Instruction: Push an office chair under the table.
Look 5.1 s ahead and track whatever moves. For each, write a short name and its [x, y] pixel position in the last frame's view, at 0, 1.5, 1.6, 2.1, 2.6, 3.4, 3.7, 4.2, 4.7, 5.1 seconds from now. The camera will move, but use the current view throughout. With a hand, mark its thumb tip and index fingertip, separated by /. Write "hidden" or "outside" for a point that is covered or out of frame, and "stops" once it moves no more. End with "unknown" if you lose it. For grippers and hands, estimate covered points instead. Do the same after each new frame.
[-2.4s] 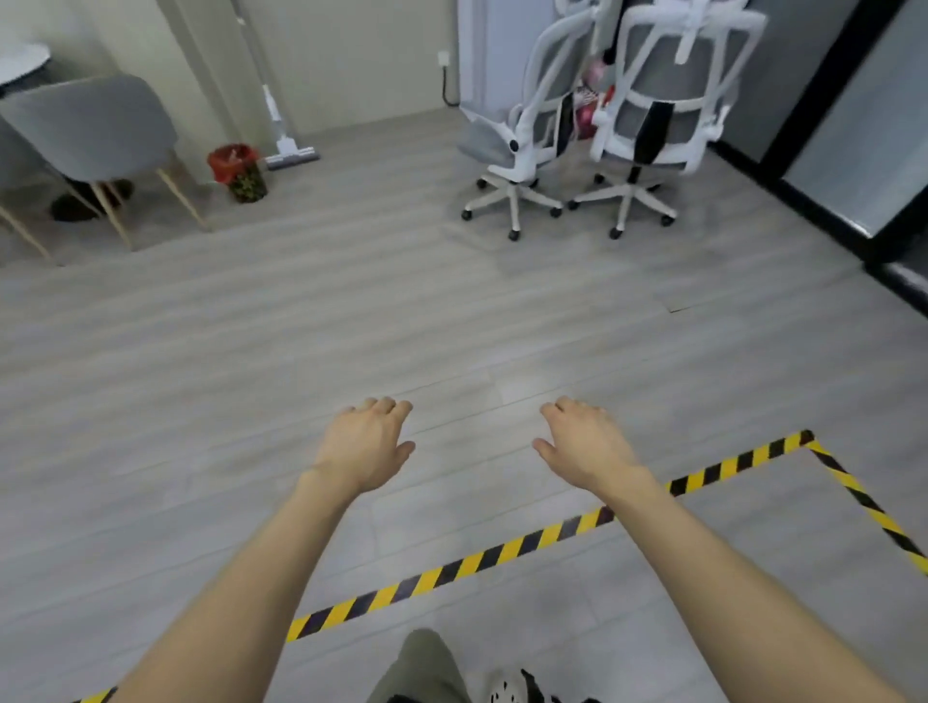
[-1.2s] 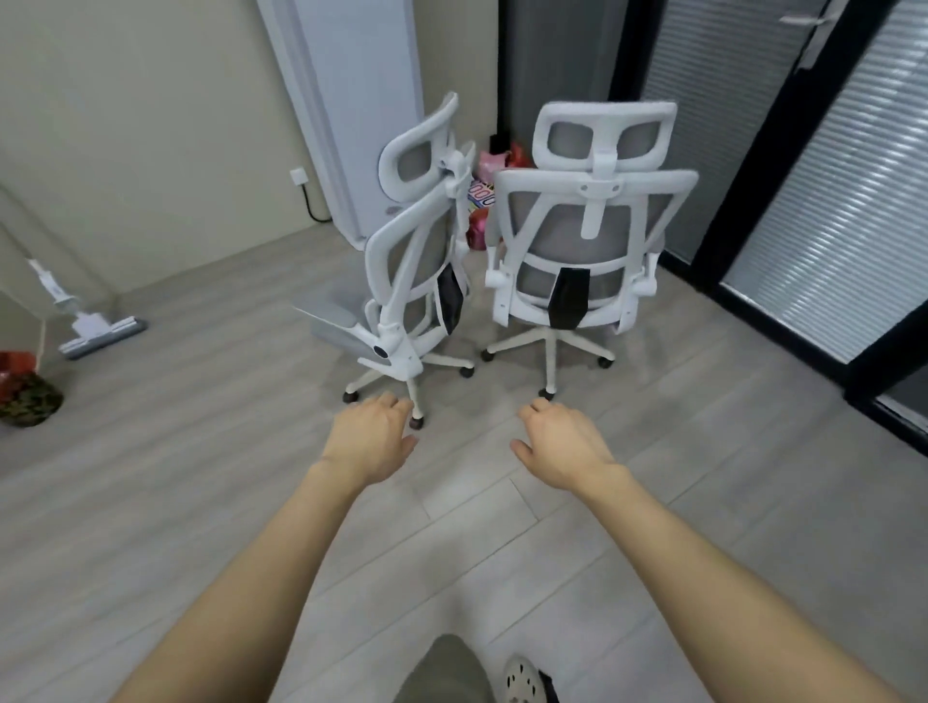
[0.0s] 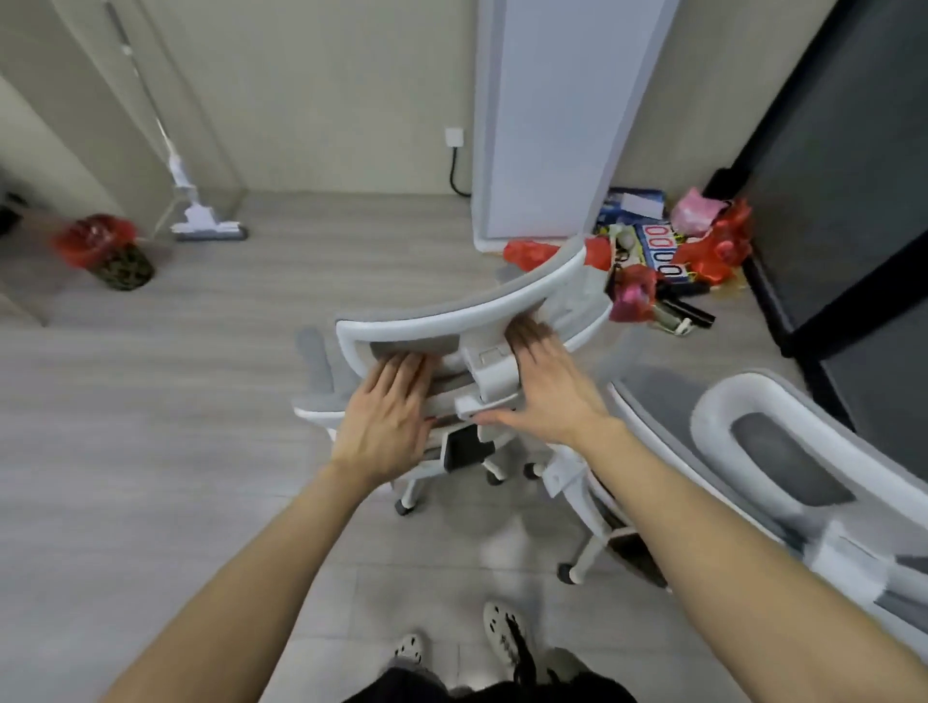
white mesh office chair: [464, 380] [85, 652] outside outside outside hidden hidden hidden hidden hidden
left hand: [430, 414]/[420, 351] outside outside outside unknown
right hand: [473, 412]/[514, 329] outside outside outside unknown

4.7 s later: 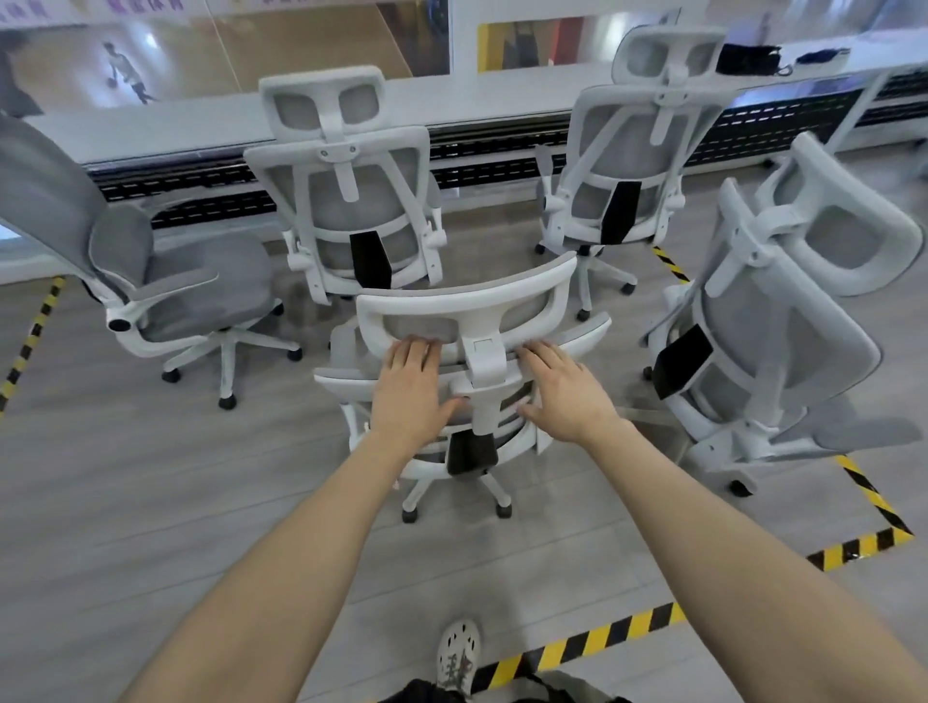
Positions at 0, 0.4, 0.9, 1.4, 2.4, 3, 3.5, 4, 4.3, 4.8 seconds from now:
white mesh office chair: [467, 388] [474, 392] [411, 444] stops
left hand: [466, 399]/[431, 344] [486, 417]/[453, 367] outside unknown
right hand: [515, 405]/[524, 347] [580, 458]/[577, 433] [461, 623]/[450, 593] outside unknown

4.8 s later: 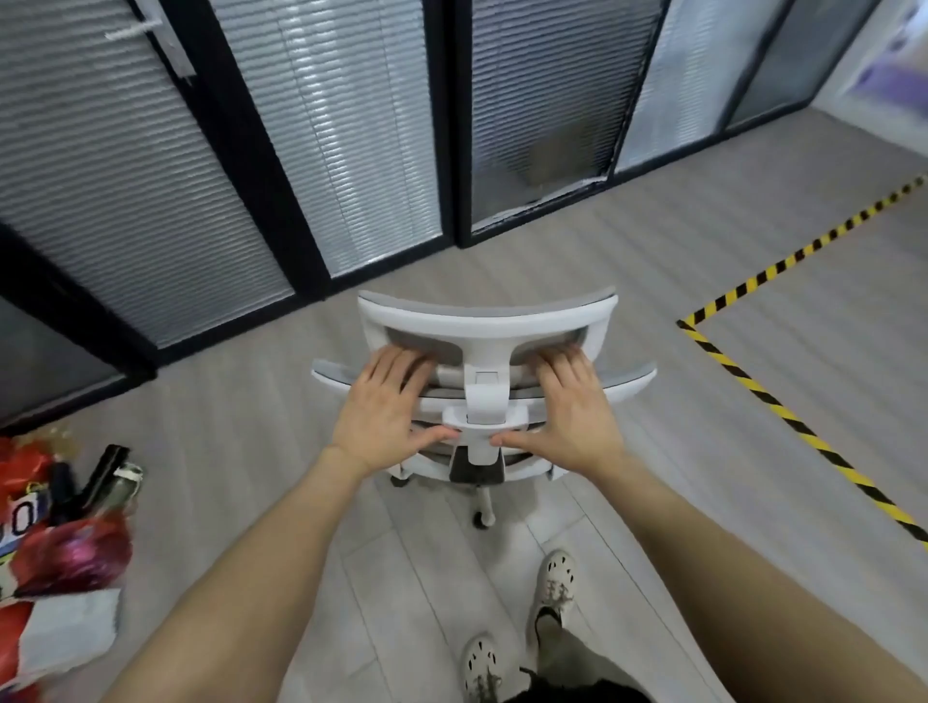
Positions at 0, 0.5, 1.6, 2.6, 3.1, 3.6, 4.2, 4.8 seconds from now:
white mesh office chair: [483, 403] [633, 415] outside outside outside outside stops
left hand: [460, 423]/[426, 362] [639, 418]/[625, 344] outside outside outside outside outside outside
right hand: [490, 436]/[533, 358] [670, 433]/[737, 380] outside outside outside outside outside outside

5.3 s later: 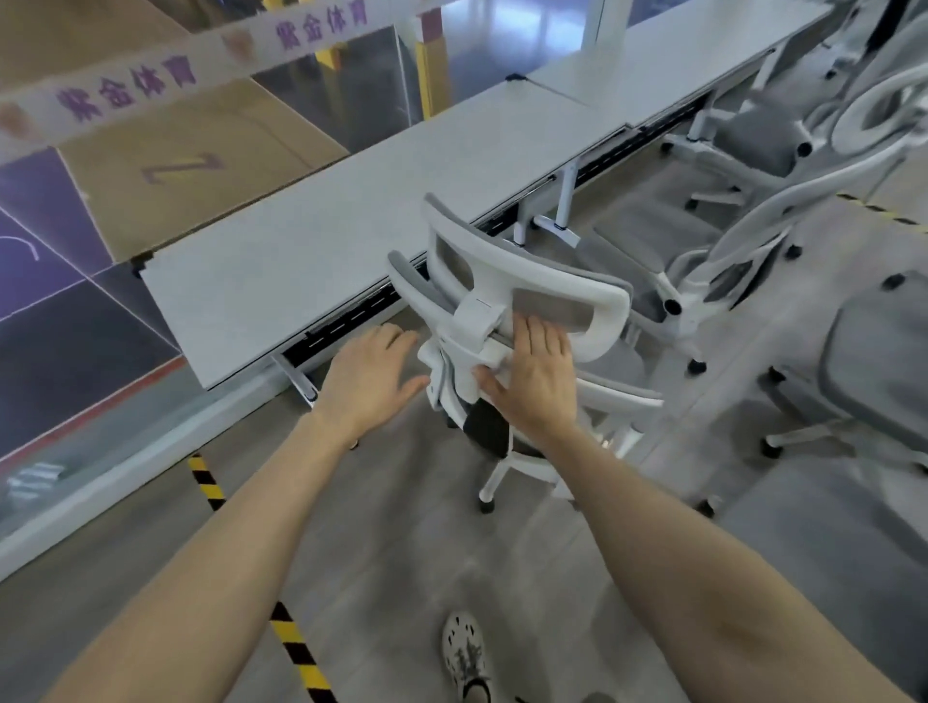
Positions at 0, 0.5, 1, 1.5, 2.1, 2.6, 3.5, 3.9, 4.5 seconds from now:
white mesh office chair: [508, 355] [536, 389] [547, 387] [503, 406] [487, 402] [487, 400] [491, 382] [489, 388] [482, 389]
left hand: [427, 380]/[412, 338] [514, 399]/[490, 320] [633, 399]/[554, 351] [614, 417]/[531, 394] [563, 422]/[487, 394] [569, 406]/[497, 380] [597, 350]/[529, 329] [591, 362]/[522, 343] [587, 363]/[525, 336]
right hand: [480, 361]/[526, 322] [555, 402]/[590, 341] [654, 387]/[650, 322] [637, 400]/[614, 325] [588, 410]/[578, 336] [587, 397]/[575, 326] [618, 339]/[591, 282] [615, 348]/[591, 289] [609, 355]/[582, 294]

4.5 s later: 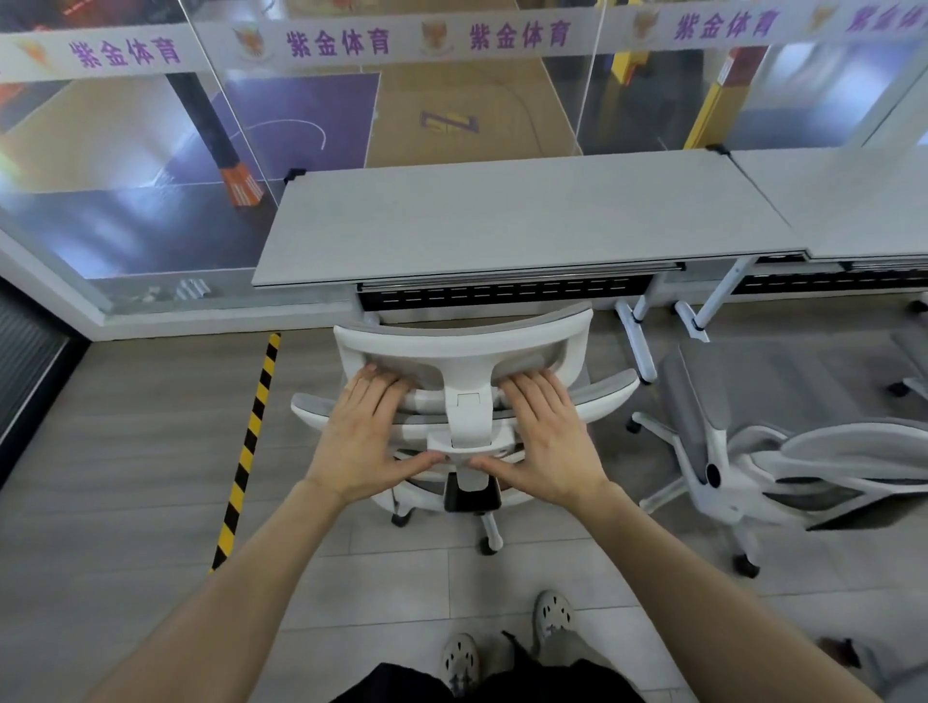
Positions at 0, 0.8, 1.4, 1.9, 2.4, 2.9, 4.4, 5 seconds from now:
white mesh office chair: [467, 420] [671, 414] stops
white mesh office chair: [798, 449] [798, 449] outside outside outside outside outside outside
left hand: [443, 446]/[413, 384] [718, 503]/[705, 483] outside outside outside outside outside outside
right hand: [472, 454]/[505, 382] [878, 558]/[908, 549] outside outside outside outside outside outside

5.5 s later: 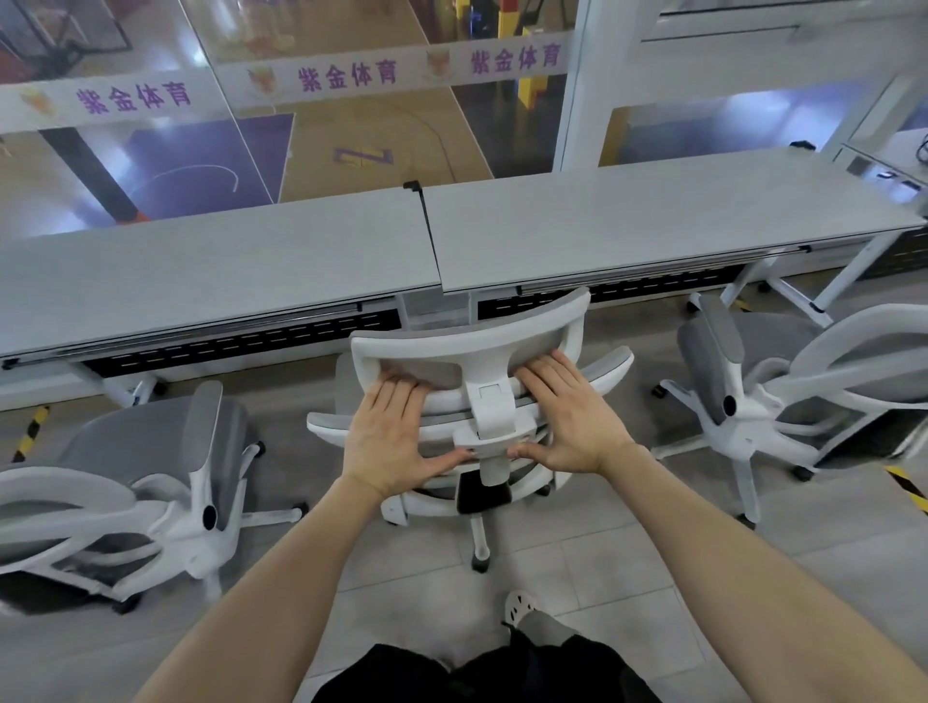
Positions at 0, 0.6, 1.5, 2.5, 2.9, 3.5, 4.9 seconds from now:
white mesh office chair: [481, 417] [482, 416] [648, 373] stops
white mesh office chair: [798, 384] [798, 384] [798, 384] outside outside outside outside
left hand: [468, 444]/[425, 389] [470, 443]/[429, 386] [657, 442]/[650, 416] outside outside outside outside
right hand: [505, 445]/[521, 369] [506, 443]/[523, 366] [761, 478]/[767, 465] outside outside outside outside

